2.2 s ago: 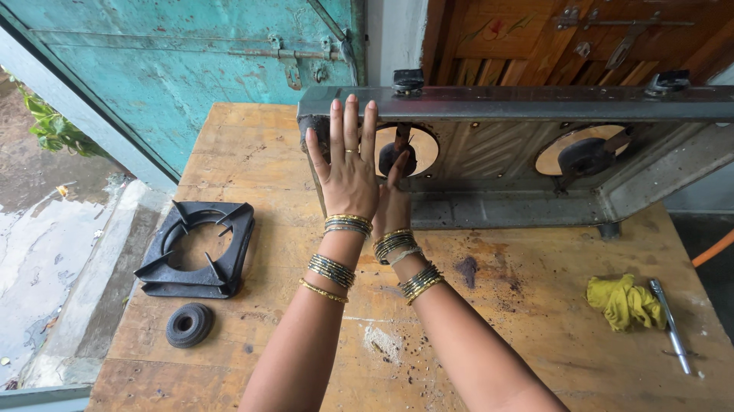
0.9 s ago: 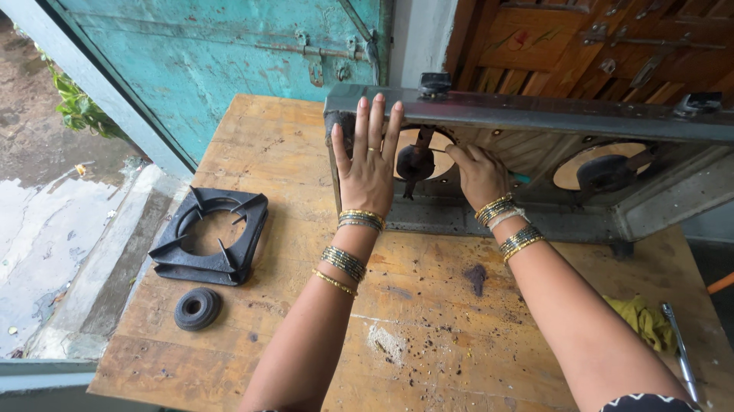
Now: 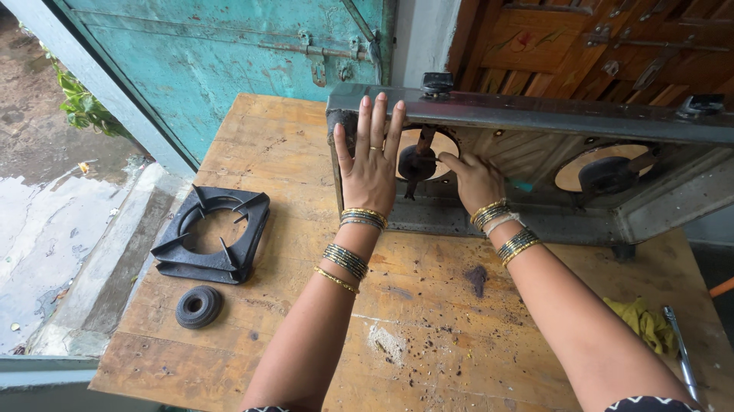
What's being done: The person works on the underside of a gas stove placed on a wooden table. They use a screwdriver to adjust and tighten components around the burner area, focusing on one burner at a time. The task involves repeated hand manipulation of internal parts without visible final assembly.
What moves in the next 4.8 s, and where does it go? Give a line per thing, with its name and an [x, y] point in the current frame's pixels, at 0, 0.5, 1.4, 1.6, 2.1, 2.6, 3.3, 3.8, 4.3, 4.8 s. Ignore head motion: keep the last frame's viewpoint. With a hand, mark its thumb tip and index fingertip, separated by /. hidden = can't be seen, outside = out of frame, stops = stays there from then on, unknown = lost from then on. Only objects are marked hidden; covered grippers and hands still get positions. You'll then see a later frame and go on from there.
right hand: [461, 166]/[441, 156] [457, 159]/[442, 147] [448, 152]/[441, 149] [446, 168]/[439, 172] [449, 155]/[441, 151] [451, 155]/[441, 151] [446, 161]/[439, 161] [452, 163]/[444, 161] [448, 166]/[442, 160] [417, 179]/[422, 175]

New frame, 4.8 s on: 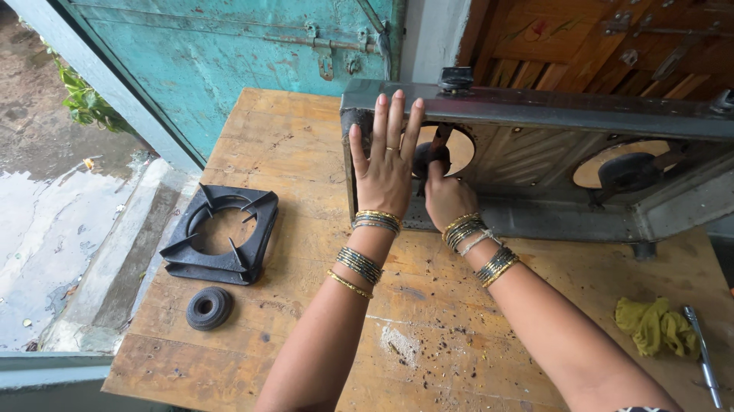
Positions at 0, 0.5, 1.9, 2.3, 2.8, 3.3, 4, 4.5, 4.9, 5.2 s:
steel two-burner gas stove: [548, 161] [548, 161] [548, 155] [547, 152] [547, 144] [549, 144] [548, 140] [545, 140] stops
teal-handled knife-like tool: hidden hidden hidden hidden [467, 205] [440, 219] [486, 177] [491, 175] [487, 185] [487, 183]
left hand: [399, 144]/[417, 98] [395, 145]/[419, 98] [427, 114]/[428, 75] [401, 110]/[425, 68] [414, 85]/[426, 52] [406, 89]/[429, 50] [406, 92]/[429, 40] stops
right hand: [429, 178]/[434, 174] [428, 193]/[430, 191] [460, 192]/[443, 166] [461, 189]/[445, 166] [457, 188]/[446, 162] [432, 179]/[431, 174] [446, 156]/[442, 156] [449, 161]/[448, 161] [448, 170]/[448, 168] [450, 170]/[448, 167]

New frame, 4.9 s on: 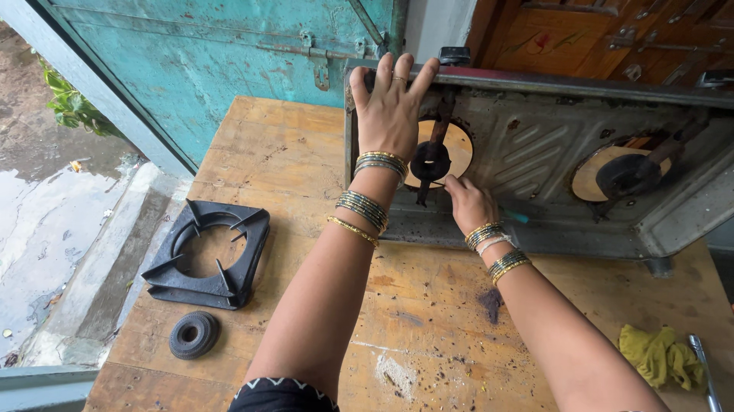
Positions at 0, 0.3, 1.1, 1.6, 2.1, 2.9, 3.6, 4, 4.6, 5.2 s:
teal-handled knife-like tool: [487, 204] [488, 202] [484, 208] [482, 200] [478, 208] [468, 218] hidden hidden [470, 210] [478, 200]
right hand: [448, 188]/[448, 186] [450, 188]/[448, 184] [447, 194]/[444, 190] [446, 187]/[441, 185] [440, 195]/[439, 193] [435, 196]/[433, 191] [442, 198]/[434, 191] [440, 208]/[431, 200] [441, 188]/[440, 184] [447, 191]/[437, 185]

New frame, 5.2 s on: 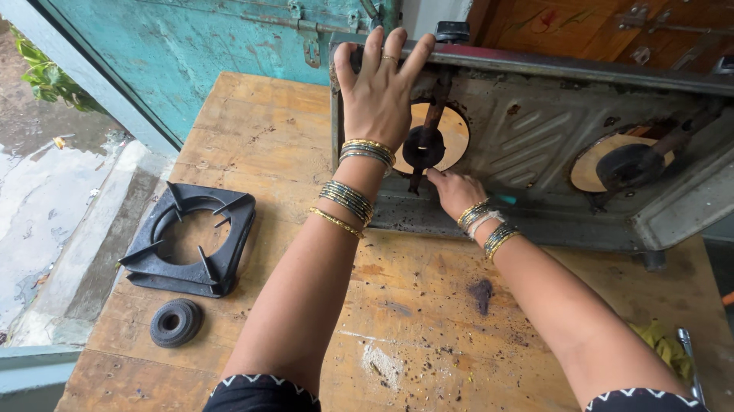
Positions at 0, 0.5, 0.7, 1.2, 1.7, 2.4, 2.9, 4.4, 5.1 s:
teal-handled knife-like tool: [473, 189] [457, 201] [469, 196] [477, 182] [461, 200] [460, 204] [470, 196] hidden [468, 211]
right hand: [441, 178]/[430, 172] [433, 185]/[426, 177] [442, 190]/[424, 179] [440, 172]/[436, 168] [432, 179]/[430, 176] [433, 184]/[430, 178] [436, 191]/[426, 183] [426, 185]/[424, 177] [430, 192]/[429, 189]

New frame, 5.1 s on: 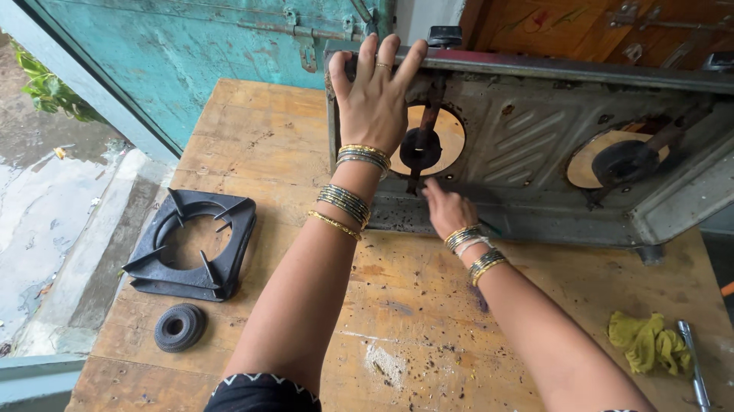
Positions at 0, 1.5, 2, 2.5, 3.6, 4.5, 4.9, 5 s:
teal-handled knife-like tool: [464, 211] [475, 219] [484, 220] hidden [410, 199] [438, 214] [446, 213] [451, 201]
right hand: [427, 193]/[426, 190] [438, 196]/[421, 189] [447, 198]/[429, 195] [443, 204]/[429, 186] [417, 178]/[411, 172] [443, 180]/[444, 177] [444, 175]/[444, 172] [447, 166]/[448, 162]

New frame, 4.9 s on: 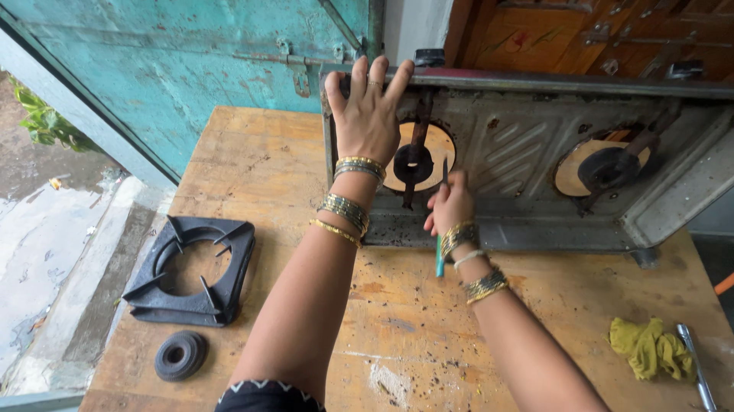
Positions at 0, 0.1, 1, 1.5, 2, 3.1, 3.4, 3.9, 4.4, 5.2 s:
teal-handled knife-like tool: [442, 224] [446, 213] hidden hidden hidden hidden hidden [410, 234] [413, 244] [434, 232]
right hand: [439, 187]/[438, 184] [441, 179]/[441, 175] [416, 198]/[408, 183] [407, 191]/[407, 165] [408, 201]/[398, 181] [420, 218]/[409, 201] [419, 220]/[412, 203] [398, 206]/[401, 191] [405, 217]/[404, 199] [428, 204]/[429, 193]

